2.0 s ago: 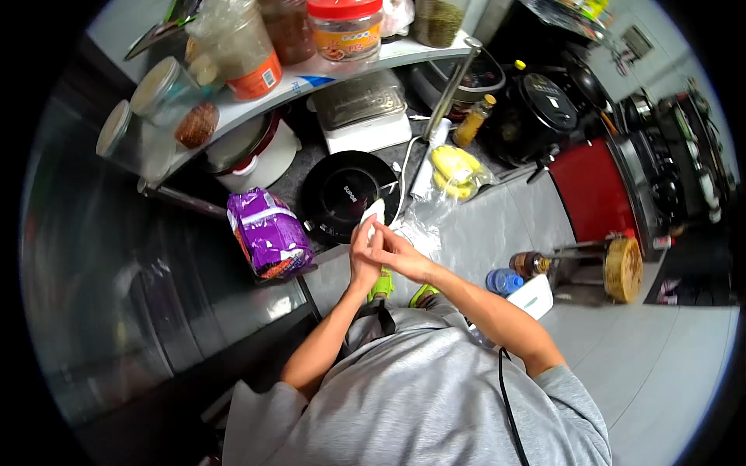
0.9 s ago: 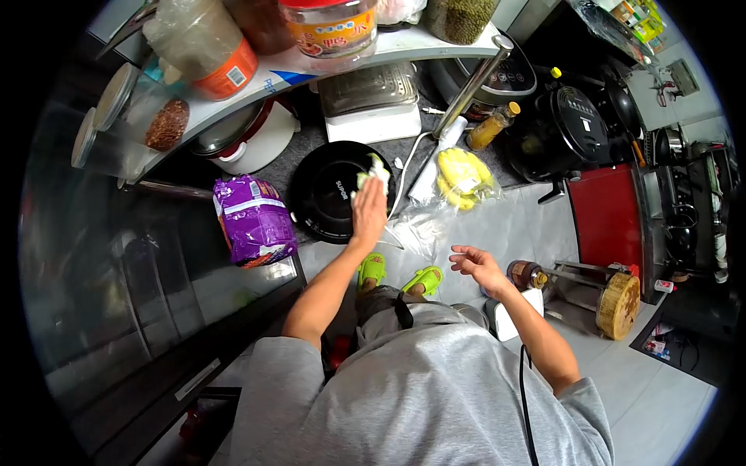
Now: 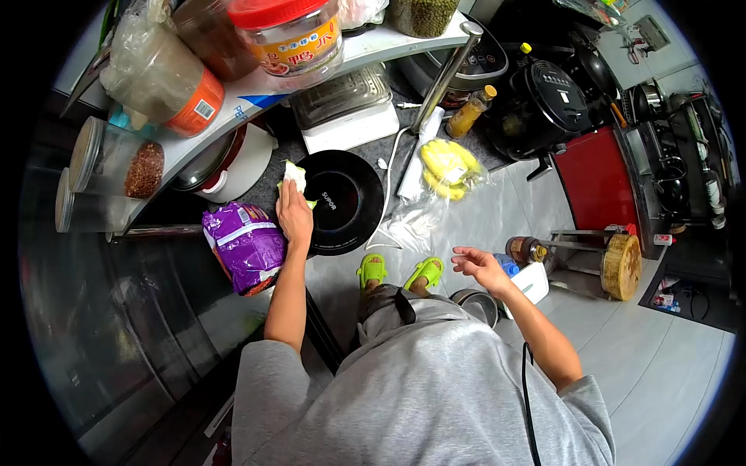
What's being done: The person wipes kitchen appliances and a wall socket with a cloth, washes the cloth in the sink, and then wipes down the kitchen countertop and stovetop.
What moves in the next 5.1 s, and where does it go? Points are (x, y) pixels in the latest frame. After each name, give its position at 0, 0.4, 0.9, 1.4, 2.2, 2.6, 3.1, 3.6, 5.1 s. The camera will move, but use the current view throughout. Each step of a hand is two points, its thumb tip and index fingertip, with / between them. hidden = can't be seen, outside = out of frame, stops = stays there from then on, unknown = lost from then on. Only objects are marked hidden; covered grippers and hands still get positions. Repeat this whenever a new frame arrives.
white cloth with green trim: (294, 178) (376, 194) (326, 148) (333, 211) (327, 161) (482, 241) (499, 279) (519, 261) (588, 111)
small white scrap: (382, 164) (382, 164) (382, 164) (382, 164) (382, 164) (382, 164) hidden hidden (521, 100)
left hand: (300, 193)/(293, 182) (375, 216)/(375, 201) (329, 157)/(325, 145) (339, 232)/(335, 218) (328, 172)/(327, 161) (468, 251)/(470, 234) (390, 162)/(387, 157) (421, 163)/(420, 162) (537, 92)/(534, 88)
right hand: (462, 262)/(455, 252) (464, 270)/(457, 256) (472, 277)/(468, 263) (464, 274)/(459, 262) (470, 277)/(465, 264) (472, 236)/(449, 237) (503, 269)/(495, 265) (520, 260)/(512, 256) (586, 122)/(586, 102)

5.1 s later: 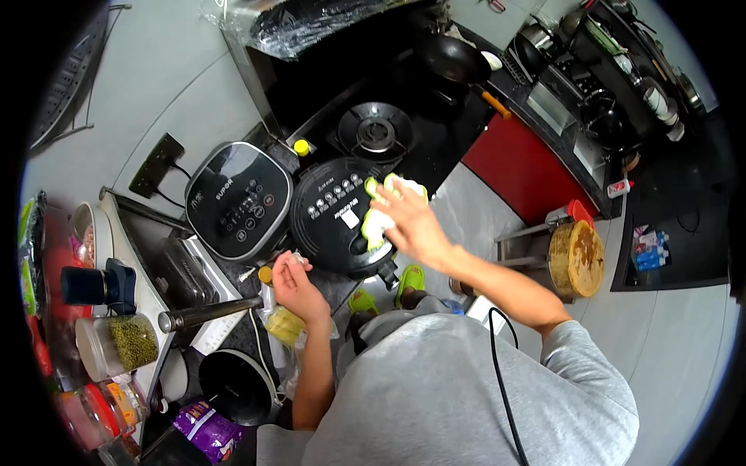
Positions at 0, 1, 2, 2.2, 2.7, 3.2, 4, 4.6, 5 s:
white cloth with green trim: (387, 210) (300, 199) (205, 148) (213, 161) (223, 168) (221, 206) (259, 194) (197, 220) (238, 159)
small white scrap: (298, 257) (298, 256) (278, 315) (260, 292) (227, 243) (218, 251) (231, 265) (244, 275) (248, 277)
left hand: (293, 258)/(291, 251) (293, 259)/(291, 252) (268, 316)/(267, 313) (240, 307)/(240, 305) (221, 245)/(221, 242) (213, 253)/(214, 249) (225, 267)/(224, 263) (240, 277)/(238, 273) (242, 279)/(242, 275)
right hand: (394, 227)/(376, 202) (302, 207)/(289, 188) (216, 144)/(207, 137) (220, 166)/(213, 156) (230, 168)/(221, 156) (224, 230)/(206, 225) (278, 203)/(268, 221) (203, 211)/(187, 213) (248, 161)/(243, 146)

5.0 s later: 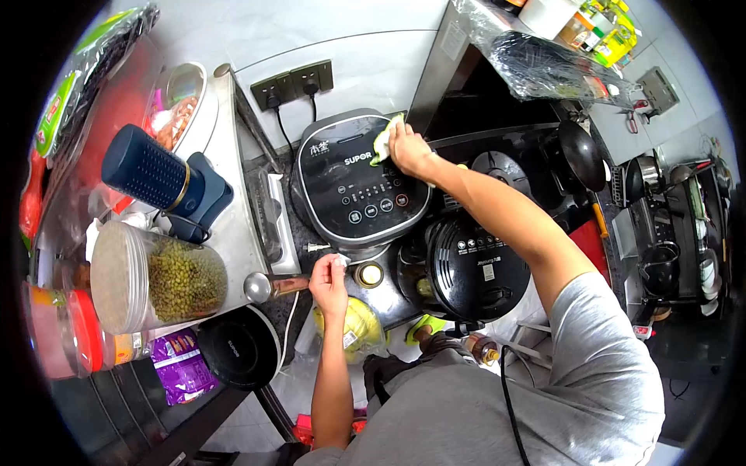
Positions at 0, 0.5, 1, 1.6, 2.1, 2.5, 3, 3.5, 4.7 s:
white cloth with green trim: (387, 137) (315, 65) (288, 76) (322, 68) (298, 73) (281, 75) (313, 70) (321, 67) (258, 89)
small white scrap: (342, 261) (343, 312) (346, 317) (346, 323) (359, 327) (364, 324) (366, 326) (367, 323) (345, 342)
left hand: (336, 261)/(337, 256) (338, 314)/(339, 309) (341, 317)/(340, 312) (341, 324)/(341, 319) (354, 327)/(354, 323) (360, 322)/(361, 318) (361, 325)/(362, 320) (364, 324)/(364, 320) (339, 343)/(339, 341)
right hand: (397, 146)/(398, 129) (331, 70)/(322, 55) (303, 73)/(299, 67) (338, 64)/(325, 56) (311, 73)/(313, 70) (294, 77)/(295, 75) (334, 68)/(319, 60) (337, 68)/(333, 64) (270, 85)/(267, 83)

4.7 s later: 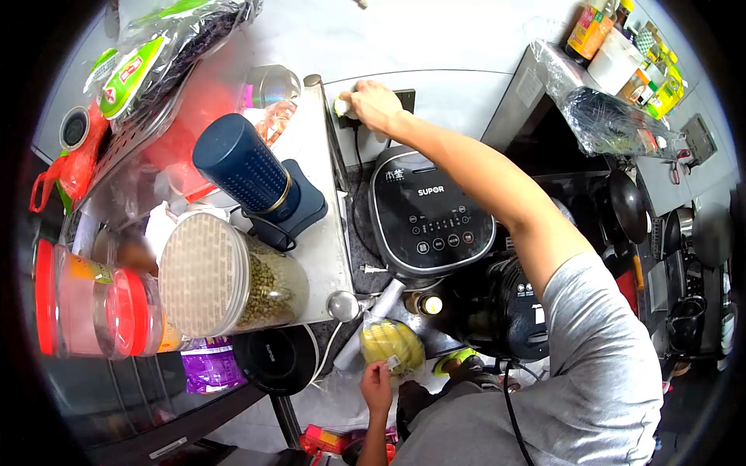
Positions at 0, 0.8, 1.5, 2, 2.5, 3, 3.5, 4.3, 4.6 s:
white cloth with green trim: (344, 106) (384, 100) (336, 107) (382, 101) (339, 109) (358, 105) (416, 95) (627, 229) (655, 317)
left hand: (384, 365)/(384, 363) (400, 358)/(401, 356) (395, 357)/(396, 355) (402, 353)/(403, 351) (398, 361)/(399, 359) (391, 363)/(392, 360) (392, 363)/(392, 360) (463, 355)/(464, 349) (554, 353)/(558, 344)
right hand: (357, 105)/(353, 102) (395, 100)/(395, 98) (345, 113)/(346, 109) (394, 102)/(387, 93) (351, 111)/(350, 108) (371, 105)/(363, 100) (430, 101)/(421, 93) (639, 211)/(632, 190) (669, 308)/(669, 288)

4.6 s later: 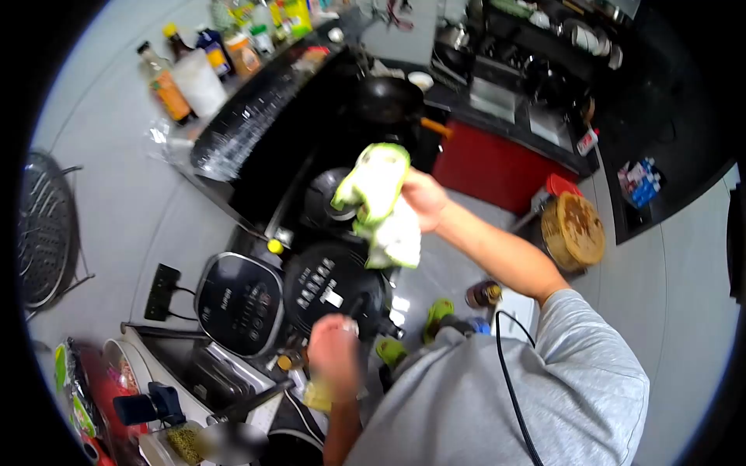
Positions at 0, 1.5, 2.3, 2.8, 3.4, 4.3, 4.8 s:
white cloth with green trim: (381, 204) (583, 201) (593, 188) (556, 125) (542, 140) (532, 149) hidden
left hand: (345, 327)/(339, 320) (558, 157)/(559, 159) (578, 185)/(575, 192) (547, 126)/(547, 125) (515, 117)/(513, 120) (524, 123)/(523, 125) (516, 127)/(515, 129)
right hand: (390, 175)/(363, 167) (589, 195)/(587, 193) (599, 187)/(598, 187) (562, 122)/(566, 123) (540, 140)/(545, 143) (532, 150)/(536, 154) (528, 112)/(524, 115)

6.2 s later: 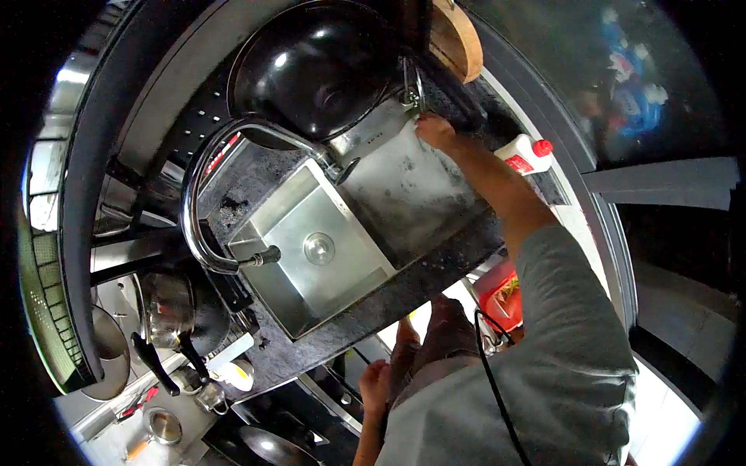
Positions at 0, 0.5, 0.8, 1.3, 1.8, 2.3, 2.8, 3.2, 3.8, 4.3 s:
white cloth with green trim: hidden (429, 179) (410, 151) (371, 175) (399, 194) (414, 179) (419, 193) (428, 174) (423, 196) (419, 213)
left hand: (387, 368)/(384, 361) (392, 370)/(391, 366) (387, 370)/(386, 366) (387, 370)/(387, 365) (381, 288)/(380, 277) (379, 167)/(401, 162) (429, 172)/(434, 171) (445, 176)/(449, 175) (418, 198)/(406, 180) (416, 208)/(415, 187)
right hand: (426, 136)/(422, 134) (421, 164)/(428, 157) (399, 129)/(403, 126) (382, 186)/(379, 172) (400, 199)/(399, 186) (416, 169)/(420, 157) (418, 201)/(426, 154) (432, 186)/(420, 157) (425, 192)/(427, 183) (412, 234)/(416, 229)

